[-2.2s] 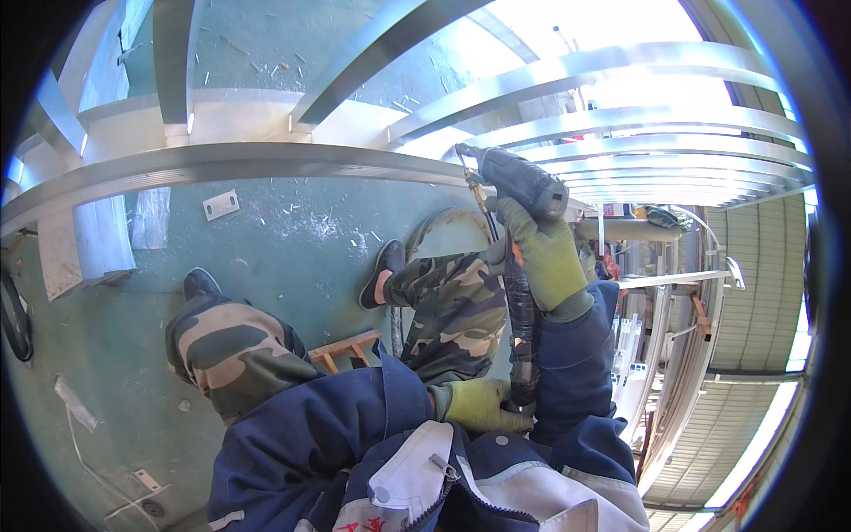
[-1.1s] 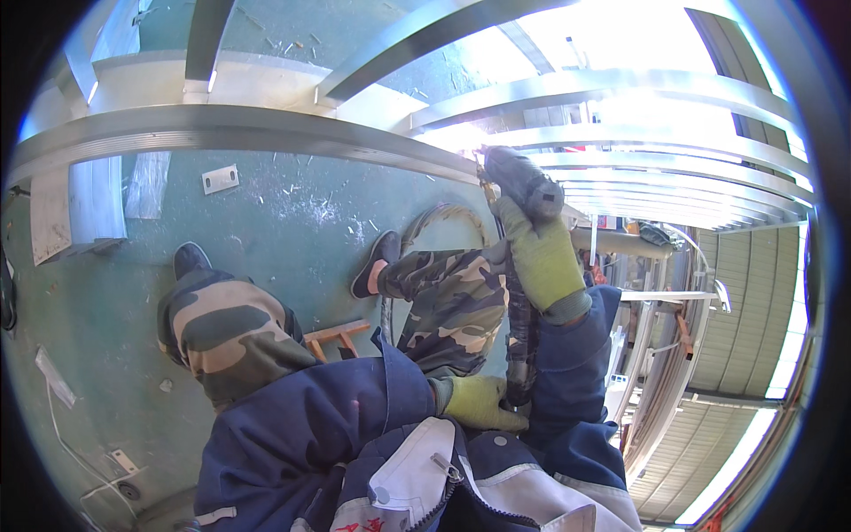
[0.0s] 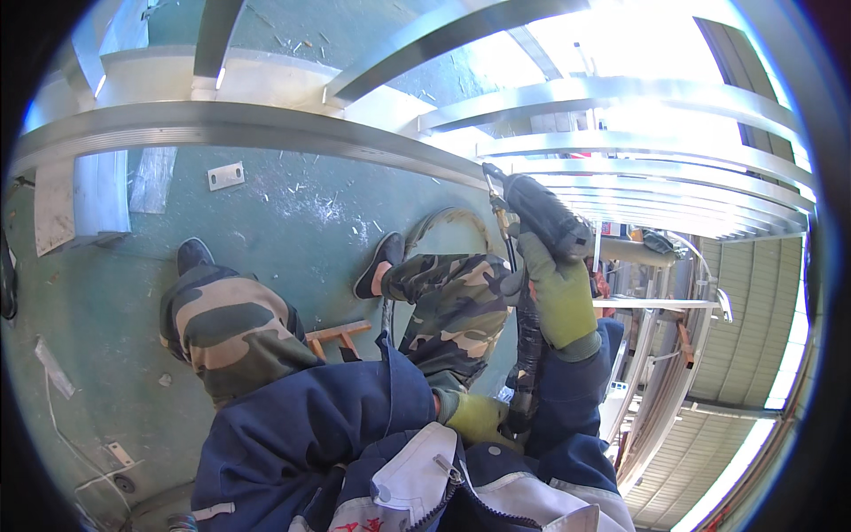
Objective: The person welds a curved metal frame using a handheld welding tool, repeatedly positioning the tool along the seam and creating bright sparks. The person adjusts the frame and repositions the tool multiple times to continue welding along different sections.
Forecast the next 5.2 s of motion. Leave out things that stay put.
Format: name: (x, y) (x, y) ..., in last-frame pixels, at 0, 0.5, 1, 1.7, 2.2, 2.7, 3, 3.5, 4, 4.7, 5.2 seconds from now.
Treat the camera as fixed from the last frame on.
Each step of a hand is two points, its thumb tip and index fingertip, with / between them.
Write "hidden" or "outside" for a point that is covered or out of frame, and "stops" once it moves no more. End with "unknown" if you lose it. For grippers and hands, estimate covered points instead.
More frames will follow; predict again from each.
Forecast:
handheld laser welding gun: (543, 217) (514, 246) (434, 242) (466, 235) (456, 236) (467, 238) (499, 246) (560, 259) (587, 238) (576, 224) (577, 224)
left hand: (512, 457)/(506, 444) (482, 439)/(484, 433) (489, 392)/(482, 397) (509, 339)/(498, 334) (506, 174)/(510, 166) (510, 171)/(512, 164) (529, 168)/(525, 158) (531, 172)/(525, 163) stops
right hand: (524, 236)/(516, 225) (503, 265)/(492, 255) (428, 256)/(420, 245) (456, 246)/(440, 243) (462, 249)/(449, 240) (475, 251)/(457, 238) (502, 258)/(487, 249) (563, 270)/(550, 263) (592, 249)/(575, 241) (583, 232)/(561, 228) (582, 234)/(562, 228)

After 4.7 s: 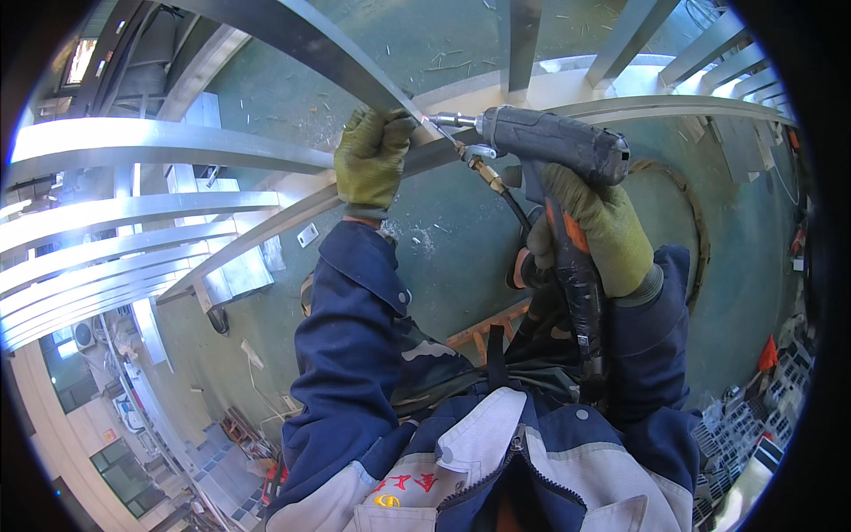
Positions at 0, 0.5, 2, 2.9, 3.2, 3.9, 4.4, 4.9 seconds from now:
handheld laser welding gun: (551, 146) (546, 147) (541, 151) (539, 149) (536, 149) (535, 154) (538, 159) (543, 173)
left hand: (409, 119)/(403, 111) (409, 120)/(403, 112) (411, 125)/(406, 113) outside outside outside outside outside
right hand: (552, 164)/(527, 171) (542, 172)/(520, 173) (540, 176)/(514, 183) (540, 165)/(517, 166) (533, 174)/(511, 179) (527, 176)/(508, 190) (523, 180)/(509, 198) (523, 217)/(514, 208)

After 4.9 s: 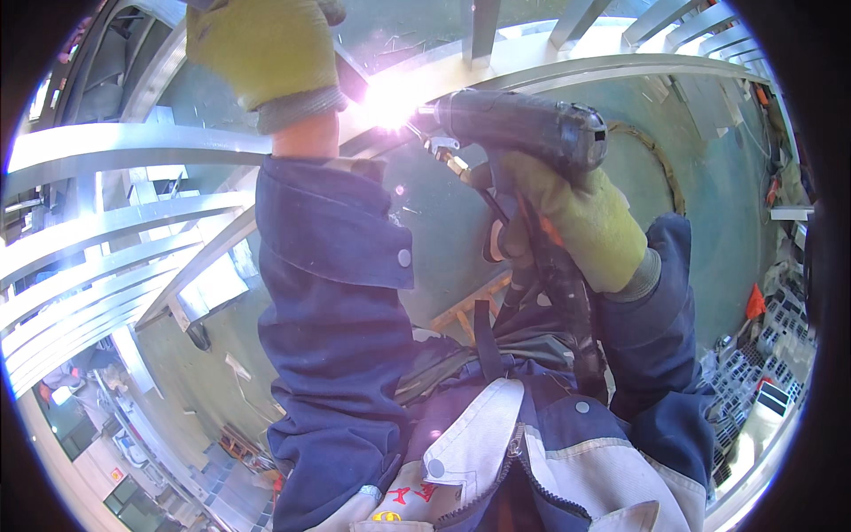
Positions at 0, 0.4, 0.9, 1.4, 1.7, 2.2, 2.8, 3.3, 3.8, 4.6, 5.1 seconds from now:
handheld laser welding gun: (519, 130) (532, 111) (518, 109) (521, 109) (523, 111) (533, 115) (579, 152) (577, 191) (486, 109) (346, 81) (352, 81)
left hand: outside outside outside outside outside outside outside (479, 233)/(475, 211) (589, 434)/(624, 421) (533, 458)/(595, 447) (545, 455)/(590, 447)
right hand: (503, 177)/(491, 171) (522, 141)/(493, 145) (510, 129)/(483, 143) (514, 130)/(489, 148) (511, 133)/(489, 148) (527, 140)/(500, 137) (578, 197)/(542, 168) (574, 241)/(552, 214) (362, 260)/(409, 170) (325, 128)/(381, 100) (328, 126)/(390, 105)

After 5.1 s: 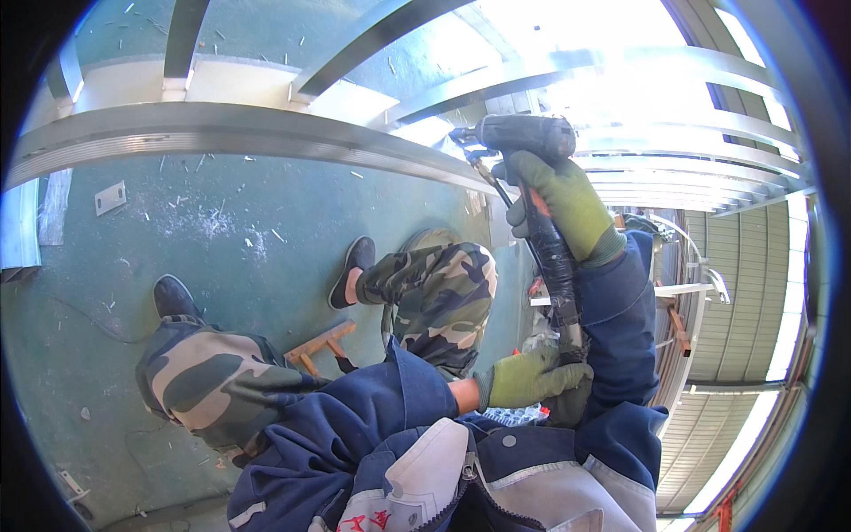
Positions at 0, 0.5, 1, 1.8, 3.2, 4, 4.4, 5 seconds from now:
handheld laser welding gun: (525, 140) (517, 138) (515, 140) (517, 150) (408, 244) (416, 240) (423, 242) (492, 251)
left hand: (571, 389)/(585, 375) (557, 393)/(589, 374) (559, 394)/(591, 378) (568, 403)/(596, 386) (467, 211)/(475, 176) (442, 152)/(448, 135) (439, 152)/(446, 134) (443, 152)/(455, 139)
right hand: (517, 153)/(503, 161) (504, 151)/(492, 160) (501, 158)/(491, 157) (506, 178)/(492, 171) (411, 259)/(395, 252) (428, 255)/(407, 238) (432, 255)/(411, 241) (498, 267)/(479, 262)

